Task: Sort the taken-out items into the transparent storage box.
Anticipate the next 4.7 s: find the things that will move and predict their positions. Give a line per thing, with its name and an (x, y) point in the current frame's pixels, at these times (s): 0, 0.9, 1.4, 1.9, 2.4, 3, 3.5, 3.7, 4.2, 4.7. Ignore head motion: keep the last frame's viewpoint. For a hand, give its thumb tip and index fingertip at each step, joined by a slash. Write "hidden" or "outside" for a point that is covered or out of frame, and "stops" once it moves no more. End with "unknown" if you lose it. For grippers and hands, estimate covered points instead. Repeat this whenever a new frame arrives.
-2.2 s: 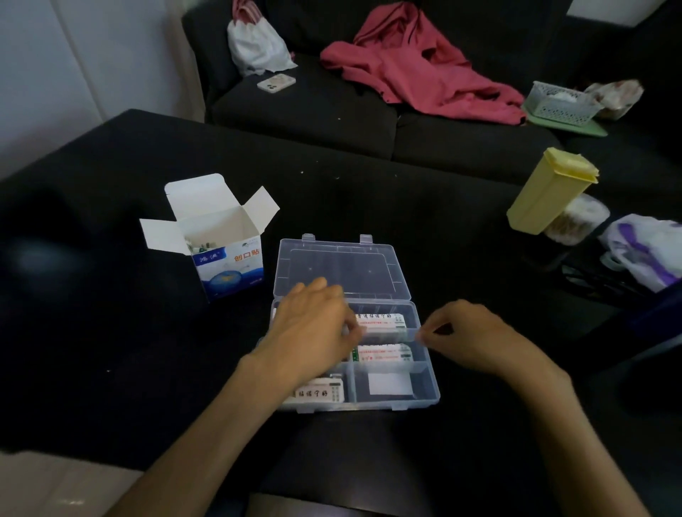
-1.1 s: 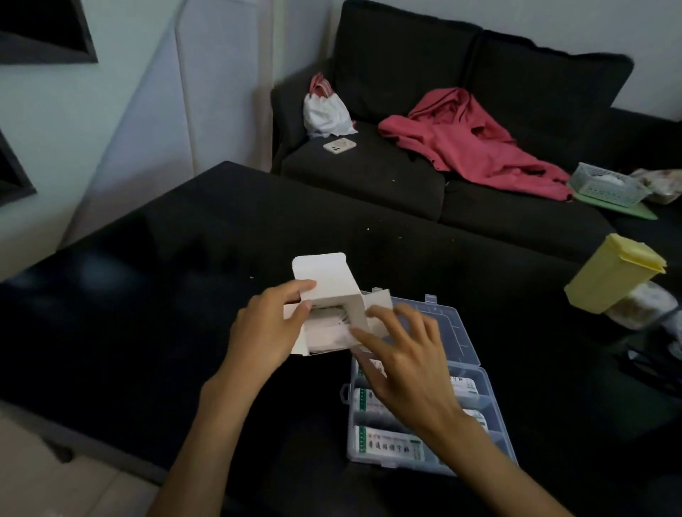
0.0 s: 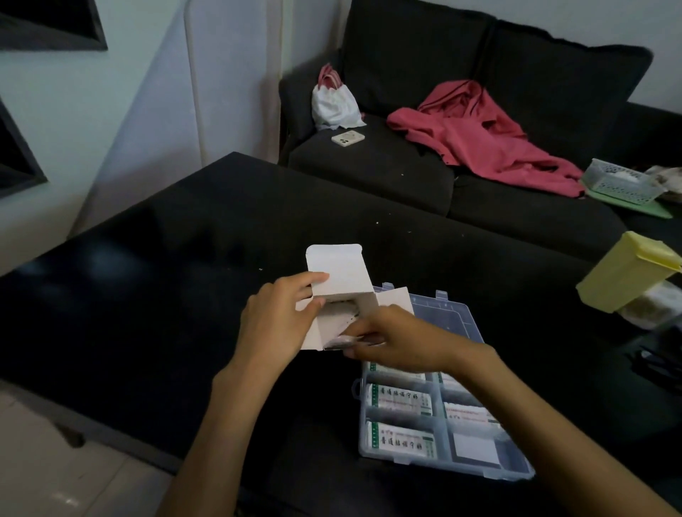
small bunch of wrapped bandages: (350, 341) (469, 336) (484, 359) (521, 350) (511, 377) (471, 402) (466, 413) (485, 416) stops
pair of wrapped bandages: hidden hidden hidden (455, 343) (442, 336) (442, 334) (443, 343) (462, 355) (487, 360) (483, 352)
left hand: (320, 294)/(325, 268) (391, 286)/(387, 283) (467, 369)/(466, 362) (454, 352)/(459, 345) (437, 343)/(449, 329) (436, 341)/(448, 328) (438, 347)/(437, 333) (461, 359)/(451, 350) (475, 343)/(488, 343) (465, 349)/(463, 344)
right hand: (346, 344)/(345, 349) (459, 327)/(443, 319) (473, 351)/(454, 351) (508, 346)/(495, 340) (505, 374)/(492, 366) (470, 398)/(459, 387) (467, 405)/(461, 398) (477, 355)/(472, 352) (487, 355)/(476, 351) (486, 359)/(482, 327)

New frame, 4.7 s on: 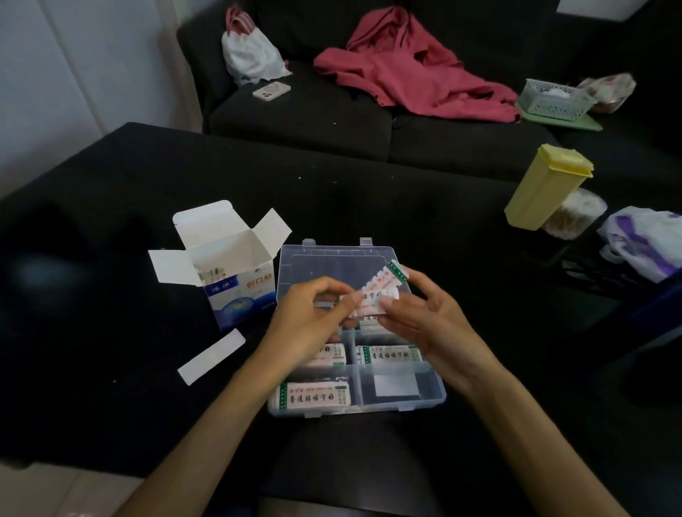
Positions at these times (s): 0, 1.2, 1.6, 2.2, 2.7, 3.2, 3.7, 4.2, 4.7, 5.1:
white and blue cardboard bandage box: (231, 267) (231, 267) (231, 267) (231, 267) (231, 267) (231, 267) (231, 267) (231, 267) (233, 284) (203, 276)
pair of wrapped bandages: (376, 292) (382, 355) (388, 355) (388, 355) (388, 355) (388, 355) hidden hidden hidden hidden
single wrapped bandage: (211, 356) hidden (217, 361) (352, 324) (407, 327) (399, 334) (386, 356) (379, 357) (371, 359) (371, 359)
left hand: (363, 292)/(363, 287) (268, 285)/(257, 305) (226, 360)/(215, 346) (333, 328)/(351, 286) (402, 313)/(396, 292) (376, 314)/(378, 299) (375, 342)/(382, 330) (172, 272)/(124, 237) (189, 265)/(194, 258) (160, 248)/(160, 245)
right hand: (380, 298)/(383, 266) (384, 355)/(395, 352) (361, 325)/(367, 327) (371, 338)/(363, 313) (391, 305)/(388, 290) (402, 335)/(401, 312) (391, 356)/(391, 342) (254, 300)/(245, 250) (255, 330)/(232, 313) (228, 287)/(216, 283)

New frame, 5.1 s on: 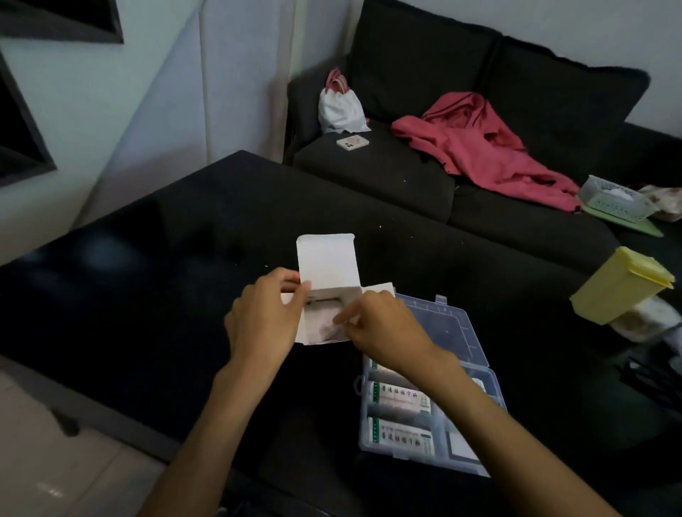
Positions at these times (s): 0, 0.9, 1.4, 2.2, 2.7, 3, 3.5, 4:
white and blue cardboard bandage box: (328, 304) (322, 319) (325, 329) (328, 326) (330, 329) (331, 326) (336, 307) (333, 315)
fanned bunch of wrapped bandages: hidden (324, 331) (331, 337) (331, 316) (342, 284) (362, 256) (405, 256) (467, 335)
left hand: (306, 274)/(299, 269) (307, 278)/(303, 288) (327, 327)/(312, 309) (299, 287)/(299, 285) (288, 254)/(281, 240) (341, 297)/(316, 265) (369, 312)/(331, 242) (495, 347)/(490, 336)
right hand: (344, 318)/(331, 311) (331, 321)/(328, 316) (341, 319)/(335, 323) (341, 309)/(335, 296) (364, 283)/(354, 281) (382, 262)/(371, 259) (427, 266)/(416, 259) (485, 354)/(465, 344)

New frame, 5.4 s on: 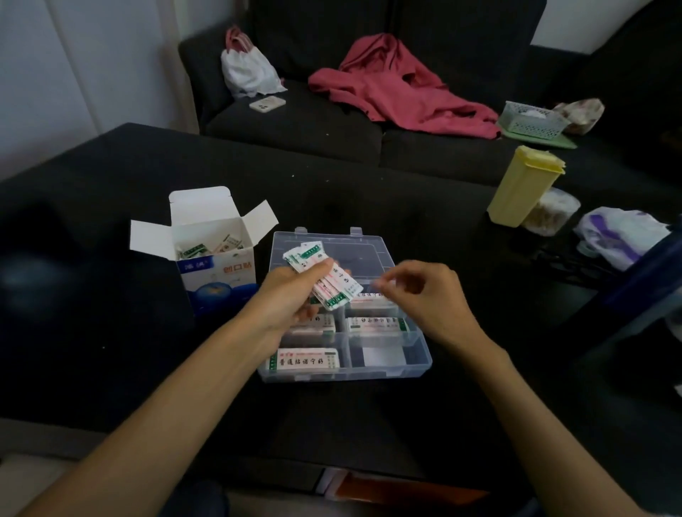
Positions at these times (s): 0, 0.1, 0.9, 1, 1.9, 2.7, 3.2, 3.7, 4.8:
fanned bunch of wrapped bandages: (324, 275) (331, 272) (352, 278) (348, 276) (307, 254) (337, 269) (352, 275) (350, 273) (317, 265)
green and white wrapped bandage: hidden hidden (375, 268) (373, 267) (370, 323) (377, 324) stops
green and white wrapped bandage: hidden hidden hidden hidden hidden hidden hidden (388, 265) (376, 361)
left hand: (333, 265)/(339, 271) (341, 262)/(341, 267) (357, 273)/(360, 275) (351, 270)/(355, 272) (305, 246)/(304, 247) (341, 267)/(338, 268) (360, 277)/(355, 274) (355, 273)/(352, 270) (331, 265)/(335, 257)
right hand: (371, 280)/(374, 281) (370, 266)/(368, 271) (373, 278)/(368, 274) (372, 275)/(367, 271) (379, 315)/(367, 310) (385, 257)/(382, 255) (373, 278)/(363, 271) (389, 274)/(382, 263) (384, 350)/(372, 348)

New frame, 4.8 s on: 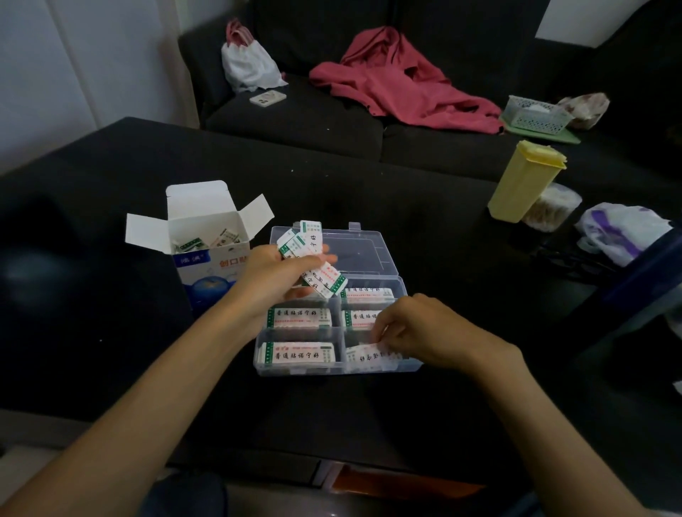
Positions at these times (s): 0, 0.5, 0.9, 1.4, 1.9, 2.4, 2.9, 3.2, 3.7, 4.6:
fanned bunch of wrapped bandages: (312, 259) (316, 259) (345, 273) (351, 265) (350, 267) (315, 263) (319, 269) (325, 269) (339, 268) (363, 289)
green and white wrapped bandage: hidden hidden hidden hidden hidden (391, 310) (370, 353) (374, 353) stops
left hand: (326, 259)/(330, 251) (331, 258)/(337, 249) (362, 263)/(357, 272) (358, 266)/(358, 262) (369, 270)/(358, 260) (344, 258)/(333, 253) (319, 245)/(329, 272) (331, 249)/(331, 267) (346, 254)/(349, 270) (357, 262)/(366, 273)
right hand: (380, 345)/(367, 342) (364, 338)/(371, 332) (375, 271)/(373, 266) (371, 274)/(369, 277) (373, 272)/(367, 264) (402, 320)/(390, 308) (381, 345)/(373, 339) (375, 336)/(379, 332) (354, 306)/(344, 284) (389, 284)/(384, 270)

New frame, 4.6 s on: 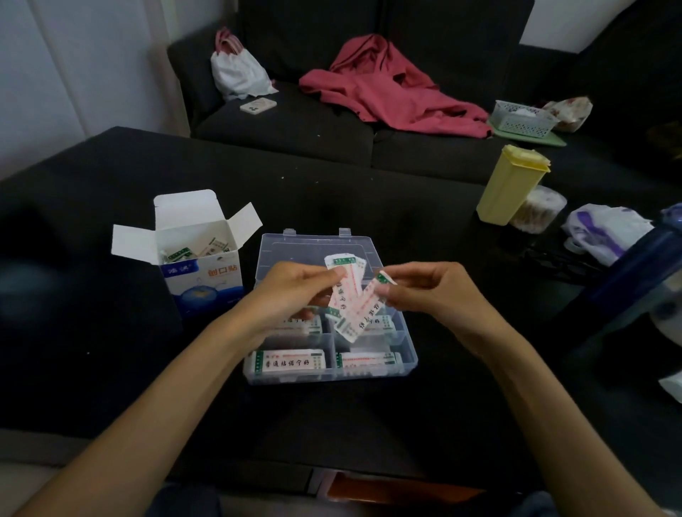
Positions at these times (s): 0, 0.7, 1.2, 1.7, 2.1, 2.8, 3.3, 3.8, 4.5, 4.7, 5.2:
fanned bunch of wrapped bandages: (352, 295) (362, 298) (367, 353) stops
left hand: (345, 269)/(355, 279) (365, 305)/(368, 292) (360, 346)/(362, 327) (367, 372)/(360, 343) (370, 369)/(360, 340) (356, 345)/(356, 343) (353, 337)/(355, 332) (355, 333)/(368, 335) (353, 311)/(358, 306) (355, 313)/(353, 313) (353, 313)/(354, 311)
right hand: (377, 290)/(372, 276) (378, 290)/(378, 278) (378, 351)/(378, 348) (380, 350)/(374, 344) (393, 348)/(401, 343) (379, 354)/(370, 343) (377, 351)/(383, 338) (392, 336)/(382, 336) (403, 329)/(391, 340) (400, 330)/(393, 336) (386, 321)/(391, 316)

